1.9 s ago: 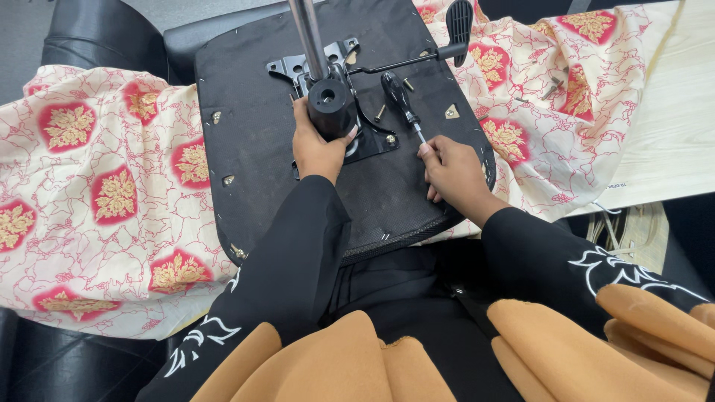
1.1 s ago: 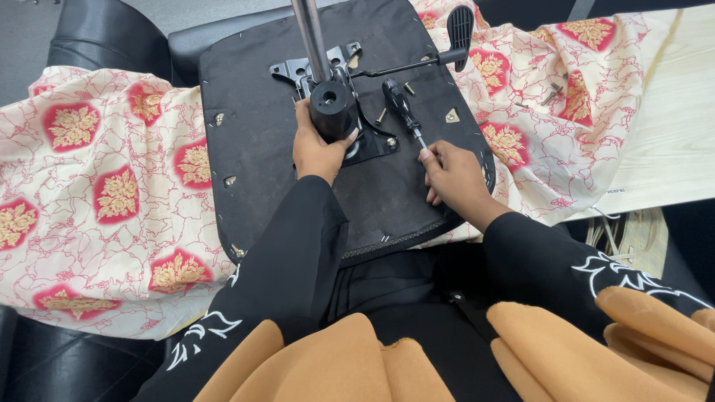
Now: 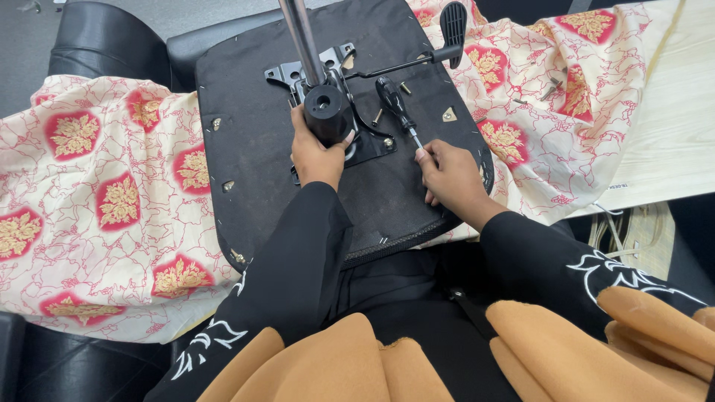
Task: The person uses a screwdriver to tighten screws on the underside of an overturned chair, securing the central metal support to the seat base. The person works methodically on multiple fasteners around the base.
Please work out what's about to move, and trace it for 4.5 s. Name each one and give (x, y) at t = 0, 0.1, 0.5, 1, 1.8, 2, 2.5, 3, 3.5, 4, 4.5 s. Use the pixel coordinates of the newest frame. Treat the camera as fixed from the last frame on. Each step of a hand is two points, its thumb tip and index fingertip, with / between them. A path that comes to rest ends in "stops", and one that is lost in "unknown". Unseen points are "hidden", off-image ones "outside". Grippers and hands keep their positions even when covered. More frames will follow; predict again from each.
black-handled screwdriver: (406, 121) (406, 121) (408, 123) (408, 132) (415, 127) (396, 129) (396, 121) (390, 115) (402, 125) (401, 126) (435, 138)
left hand: (351, 136)/(312, 107) (352, 137)/(312, 107) (353, 135)/(312, 106) (347, 146)/(296, 106) (336, 192)/(296, 176) (335, 188)/(295, 176) (336, 177)/(297, 169) (335, 181)/(299, 170) (390, 172)/(378, 142) (403, 172)/(387, 144) (401, 175)/(386, 146)
right hand: (418, 154)/(418, 160) (419, 155)/(419, 160) (419, 154)/(419, 159) (425, 155)/(418, 165) (421, 170)/(433, 155) (414, 171)/(419, 149) (394, 152)/(386, 138) (384, 152)/(379, 139) (412, 145)/(438, 127) (424, 168)/(440, 160) (472, 169)/(467, 182)

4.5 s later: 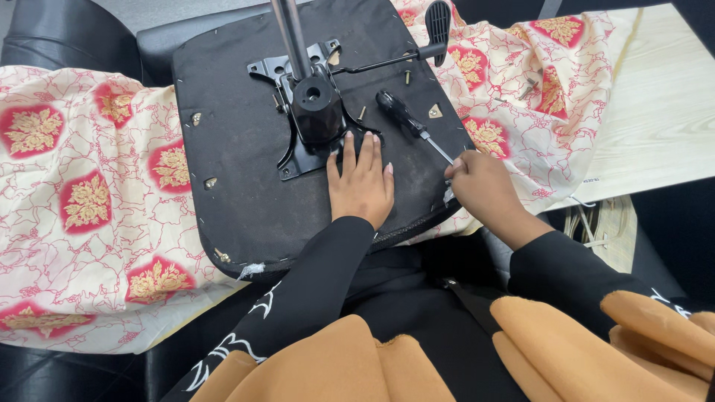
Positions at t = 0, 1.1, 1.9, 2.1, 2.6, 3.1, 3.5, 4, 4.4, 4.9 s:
black-handled screwdriver: (420, 131) (412, 100) (415, 102) (416, 103) (419, 104) (429, 99) (428, 101) (418, 103) stops
small brass-coloured screw: (362, 113) hidden (409, 122) (413, 118) hidden hidden hidden hidden hidden (284, 175)
left hand: (388, 167)/(373, 138) (378, 127)/(376, 125) (393, 141)/(393, 138) (390, 136)/(394, 127) (409, 142)/(412, 115) (409, 145)/(419, 121) (388, 169)/(387, 158) (302, 169)/(298, 161) (302, 163)/(297, 157) (279, 169)/(282, 157)
right hand: (457, 159)/(452, 173) (422, 139)/(417, 143) (424, 141)/(419, 146) (425, 142)/(420, 147) (428, 140)/(423, 146) stops

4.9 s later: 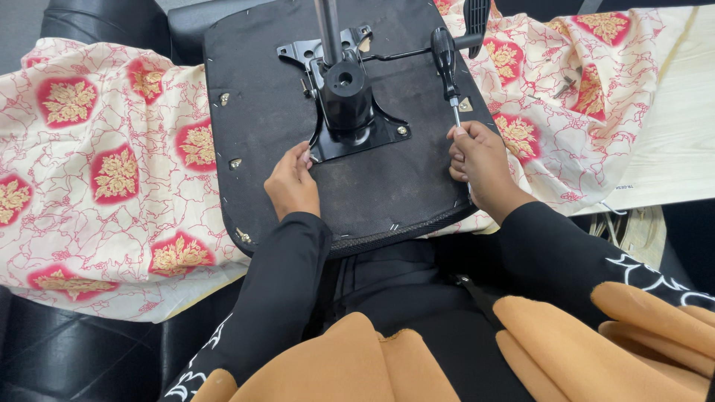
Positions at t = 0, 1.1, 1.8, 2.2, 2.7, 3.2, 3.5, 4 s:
left hand: (302, 153)/(305, 141) (309, 148)/(308, 135) (317, 146)/(312, 135) (308, 147)/(303, 135) (313, 145)/(302, 130) stops

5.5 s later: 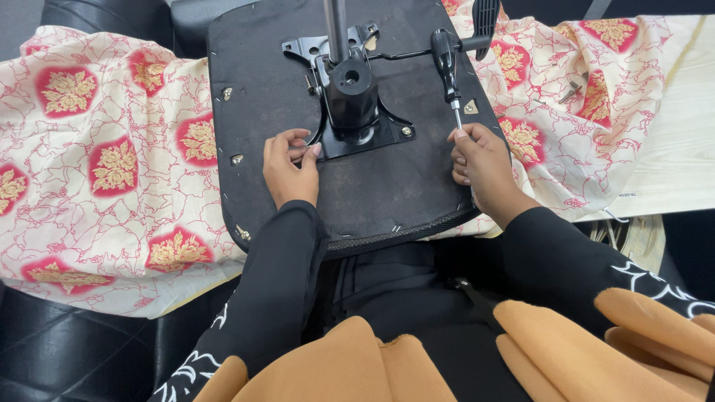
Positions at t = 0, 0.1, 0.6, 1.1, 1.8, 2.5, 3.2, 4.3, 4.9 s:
black-handled screwdriver: (454, 96) (454, 96) (453, 97) (453, 97) (454, 97) (453, 94) (384, 104) (325, 95) (308, 97)
left hand: (316, 148)/(307, 134) (314, 149)/(311, 135) (314, 154)/(309, 141) (319, 151)/(316, 148) (325, 150)/(308, 151) stops
right hand: (458, 132)/(452, 140) (458, 132)/(452, 140) (457, 133)/(453, 141) (456, 133)/(451, 141) (458, 133)/(452, 142) (457, 130)/(450, 138) (346, 126)/(344, 122) (311, 119)/(313, 117) (301, 120)/(292, 115)

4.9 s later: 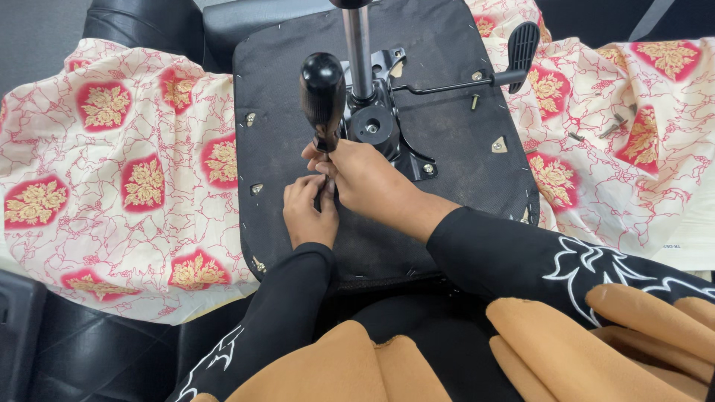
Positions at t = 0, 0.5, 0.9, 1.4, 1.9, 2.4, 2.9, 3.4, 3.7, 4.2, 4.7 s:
black-handled screwdriver: (325, 138) (307, 183) (339, 181) (376, 183) (384, 196) (392, 189) (398, 175) (401, 176) (402, 175) (392, 184) (396, 168)
small brass-coloured screw: hidden hidden hidden (336, 183) (330, 183) (327, 185) (328, 191) (330, 184) (319, 186) (330, 186) (330, 189)
left hand: (330, 184)/(326, 180) (330, 194)/(326, 185) (325, 192)/(323, 180) (340, 184)/(339, 170) (340, 184)/(334, 170) (334, 184)/(330, 172) (332, 189)/(330, 181) (338, 189)/(334, 177) (327, 187)/(319, 180) (340, 188)/(331, 181) (331, 187)/(334, 178)
right hand: (317, 162)/(308, 155) (324, 179)/(325, 175) (345, 184)/(331, 172) (354, 194)/(357, 185) (354, 203)/(359, 199) (368, 206)/(372, 200) (369, 198)/(374, 194) (369, 195)/(374, 193) (366, 195)/(372, 191) (365, 205)/(371, 204) (364, 190)/(375, 192)

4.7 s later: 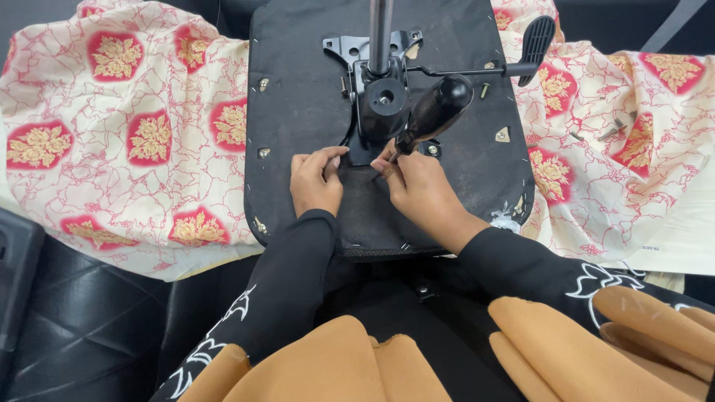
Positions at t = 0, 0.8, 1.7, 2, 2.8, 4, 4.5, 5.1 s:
black-handled screwdriver: (408, 141) (404, 128) (434, 117) (430, 128) (439, 117) (405, 111) (383, 103) (362, 87)
right hand: (373, 160)/(384, 163) (374, 160)/(385, 164) (379, 163)/(381, 162) (377, 167)/(379, 165) (382, 164)/(383, 161) (356, 130)/(366, 131) (348, 133)/(350, 135) (337, 127)/(344, 131)

